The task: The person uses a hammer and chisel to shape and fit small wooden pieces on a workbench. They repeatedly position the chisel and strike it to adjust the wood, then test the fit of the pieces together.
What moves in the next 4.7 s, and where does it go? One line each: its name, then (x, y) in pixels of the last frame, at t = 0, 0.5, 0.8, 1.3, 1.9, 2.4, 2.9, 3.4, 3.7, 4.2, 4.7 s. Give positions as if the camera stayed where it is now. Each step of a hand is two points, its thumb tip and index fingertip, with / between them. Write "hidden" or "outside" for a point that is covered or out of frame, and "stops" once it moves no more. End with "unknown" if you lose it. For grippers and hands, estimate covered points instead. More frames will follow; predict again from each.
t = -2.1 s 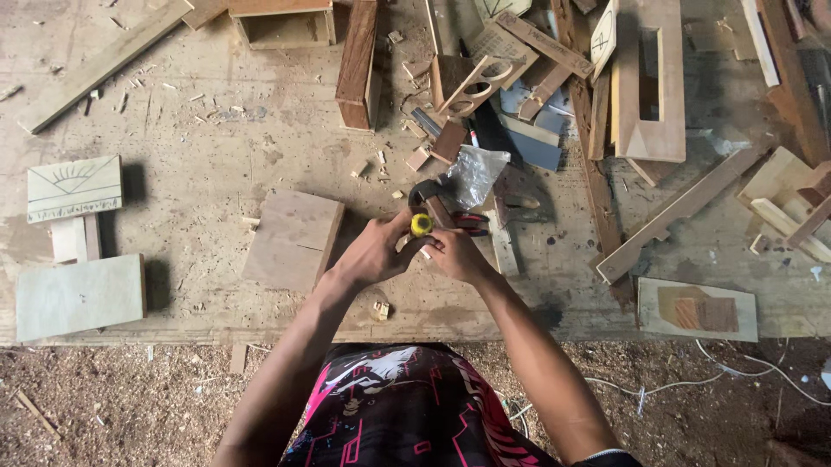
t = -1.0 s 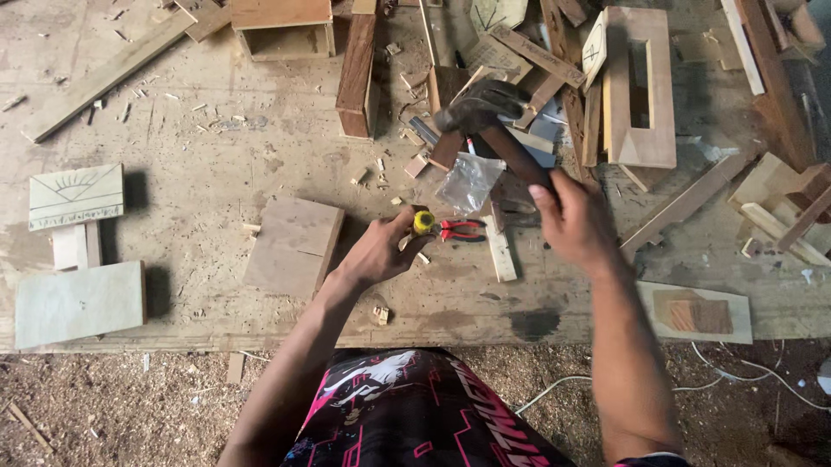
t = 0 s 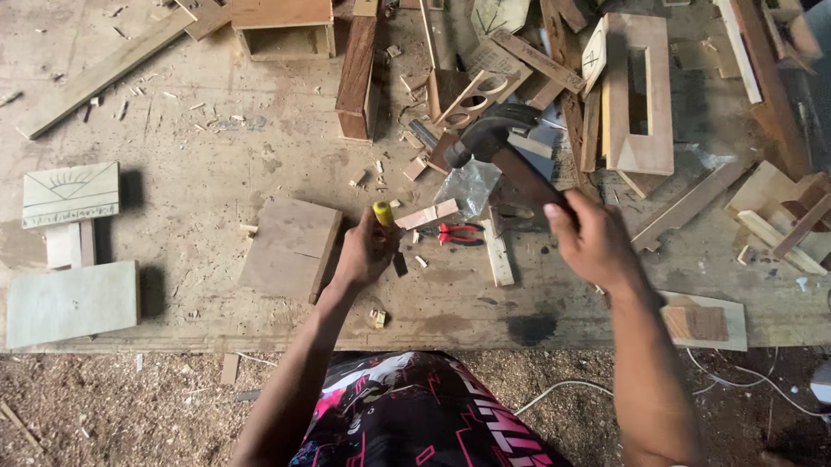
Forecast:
claw hammer with dark wooden handle: (539, 192) (485, 229) stops
yellow-handled chisel: (390, 233) (396, 236) (418, 231) (453, 225) (444, 217) (431, 223) (419, 221) (412, 215) stops
small notched wooden strip: (427, 215) (427, 215) (427, 215) (418, 209) (386, 233) (388, 249) (399, 242) (410, 251) stops
left hand: (396, 237)/(385, 219) (406, 208)/(390, 218) (422, 201)/(406, 217) (386, 226)/(389, 203) (366, 256)/(373, 242) (385, 270)/(387, 246) (424, 230)/(422, 208) (416, 222)/(411, 209) stops
right hand: (550, 208)/(554, 222) (474, 228)/(490, 226) (423, 248)/(425, 238) (443, 245)/(443, 225) (438, 230)/(439, 218) (424, 237)/(428, 229) (421, 242)/(419, 233) (418, 250)/(417, 241) (411, 249)/(411, 242) stops

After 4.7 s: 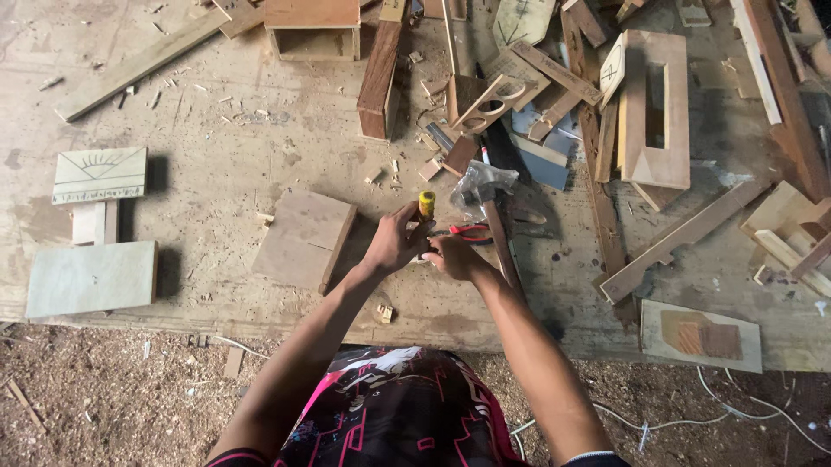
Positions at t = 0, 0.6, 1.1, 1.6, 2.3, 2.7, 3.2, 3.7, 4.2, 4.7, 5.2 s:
claw hammer with dark wooden handle: (500, 239) (500, 239) (500, 239) (500, 239) (504, 235) (515, 198) (525, 203) (530, 211) (529, 205) (521, 230) (478, 260)
yellow-handled chisel: (426, 221) (421, 223) (421, 224) (421, 223) (427, 226) (425, 226) (426, 224) (427, 225) (430, 230) (408, 217) (395, 230)
left hand: (426, 232)/(424, 215) (424, 226)/(422, 214) (424, 228)/(421, 213) (424, 229)/(422, 215) (427, 233)/(431, 220) (430, 226)/(428, 213) (427, 226)/(429, 209) (430, 228)/(430, 217) (430, 237)/(432, 220) (411, 217)/(403, 198) (399, 226)/(391, 216)
right hand: (422, 257)/(427, 253) (421, 260)/(429, 256) (421, 261)/(425, 257) (418, 264)/(423, 258) (491, 228)/(507, 218) (499, 196)/(514, 191) (502, 196)/(522, 177) (501, 210)/(516, 188) (509, 200)/(529, 181) (510, 229)/(520, 239) (464, 267)/(475, 267)

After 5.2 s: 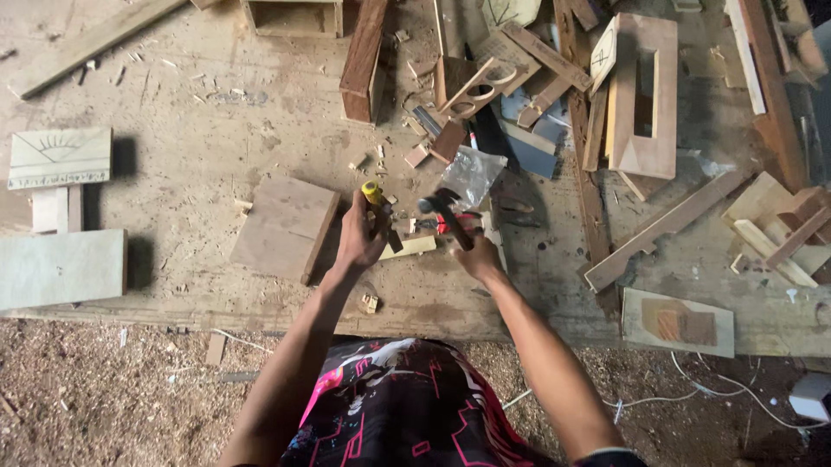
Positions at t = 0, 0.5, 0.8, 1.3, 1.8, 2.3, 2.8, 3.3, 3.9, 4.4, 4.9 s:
claw hammer with dark wooden handle: (467, 244) (433, 248) (422, 250) (422, 257) (422, 258) (345, 253) (151, 252) (5, 203) outside outside outside
yellow-handled chisel: (382, 214) (348, 223) (339, 234) (332, 243) (300, 277) (235, 317) (54, 321) outside outside outside outside
small notched wooden strip: (408, 248) (396, 252) (383, 253) (385, 263) (372, 282) (284, 301) (22, 302) outside outside outside outside
left hand: (386, 210)/(377, 199) (358, 219)/(349, 209) (344, 231)/(335, 216) (339, 239)/(330, 227) (303, 271)/(288, 262) (223, 315)/(205, 315) (40, 318)/(27, 319) outside outside outside outside
right hand: (451, 250)/(462, 250) (418, 259)/(420, 238) (408, 260)/(407, 249) (405, 269)/(413, 250) (416, 274)/(419, 263) (342, 259)/(349, 255) (186, 251)/(202, 250) (70, 209)/(87, 209) (57, 207)/(67, 204) (42, 201)/(46, 194) (46, 200)/(54, 195)

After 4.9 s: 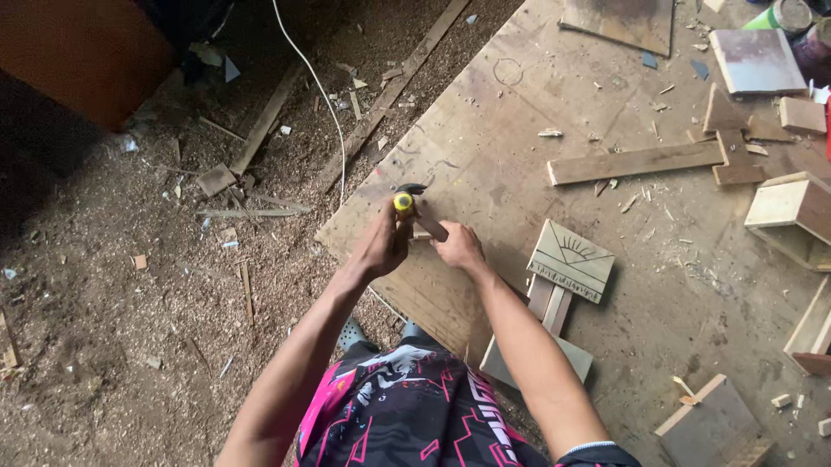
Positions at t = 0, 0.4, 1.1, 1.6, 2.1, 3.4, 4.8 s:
claw hammer with dark wooden handle: (445, 237) (446, 237) (447, 239) (447, 237) (447, 238) (447, 237) (478, 247)
yellow-handled chisel: (404, 217) (413, 211) (422, 210) (418, 206) (421, 205) (426, 204) (418, 225)
left hand: (404, 222)/(409, 200) (415, 218)/(418, 197) (424, 218)/(424, 203) (420, 213)/(420, 204) (420, 208)/(420, 203) (428, 212)/(424, 203) (421, 227)/(419, 221)
right hand: (432, 238)/(436, 233) (433, 239)/(434, 231) (434, 240)/(436, 234) (434, 239)/(437, 232) (435, 239)/(436, 233) (434, 240)/(438, 234) (462, 241)/(472, 236)

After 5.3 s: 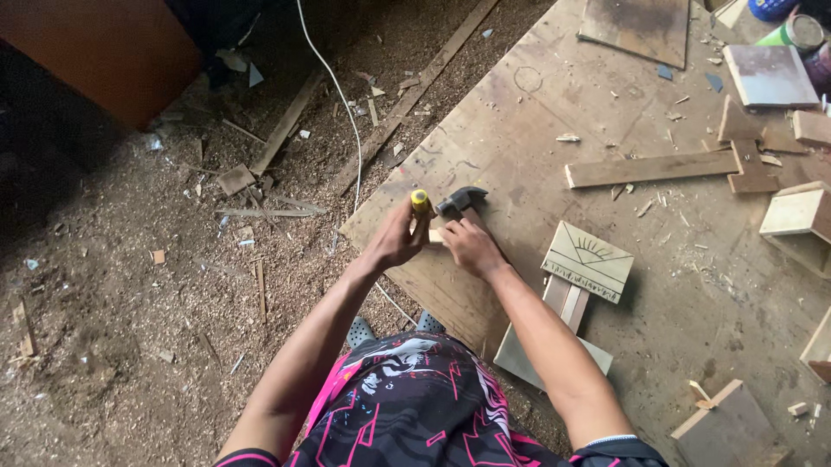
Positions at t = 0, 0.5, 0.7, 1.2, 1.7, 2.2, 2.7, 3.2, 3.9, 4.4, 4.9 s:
yellow-handled chisel: (422, 211) (421, 199) (422, 198) (429, 193) (432, 192) (437, 192) (440, 192) (438, 190) (441, 194) (430, 200) (434, 201)
left hand: (424, 217)/(426, 211) (446, 172)/(438, 191) (440, 169)/(433, 193) (444, 169)/(441, 193) (450, 171)/(445, 194) (454, 172)/(447, 195) (457, 175)/(449, 195) (455, 174)/(448, 194) (454, 189)/(445, 208) (445, 193)/(440, 211) (451, 195)/(442, 213)
right hand: (449, 241)/(440, 233) (449, 242)/(439, 236) (444, 244)/(439, 240) (442, 244)/(437, 234) (428, 243)/(431, 235) (429, 242)/(428, 235) (432, 241)/(428, 237) (434, 242)/(431, 235) (434, 243)/(432, 238) (444, 255)/(440, 235) (469, 247)/(485, 233)

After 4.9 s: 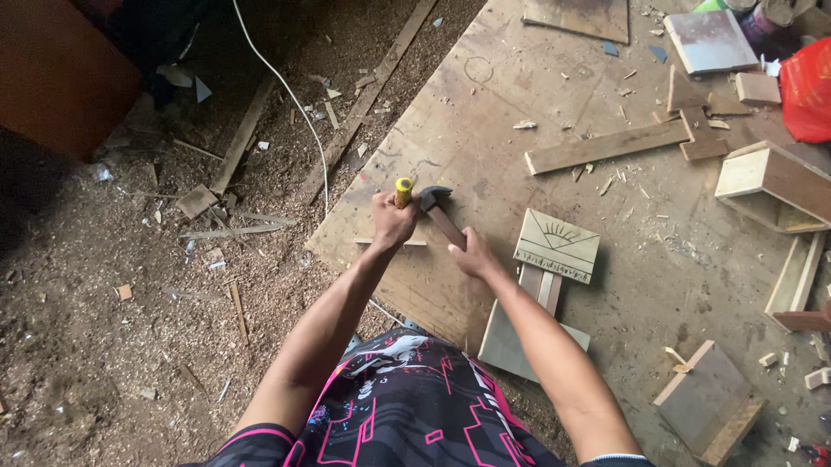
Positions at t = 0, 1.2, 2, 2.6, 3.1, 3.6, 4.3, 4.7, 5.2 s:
claw hammer with dark wooden handle: (465, 245) (520, 216) (479, 250) (470, 248) stops
yellow-handled chisel: (403, 200) (403, 203) (346, 234) (365, 222) (388, 197) (392, 198) stops
left hand: (419, 192)/(412, 210) (418, 201)/(411, 218) (358, 214)/(357, 233) (377, 199)/(379, 223) (403, 178)/(401, 203) (406, 181)/(401, 205) stops
right hand: (445, 242)/(459, 225) (483, 207)/(499, 182) (464, 249)/(479, 250) (419, 242)/(412, 237) (424, 244)/(417, 243) (424, 240)/(415, 241) (423, 239)/(410, 237) stops

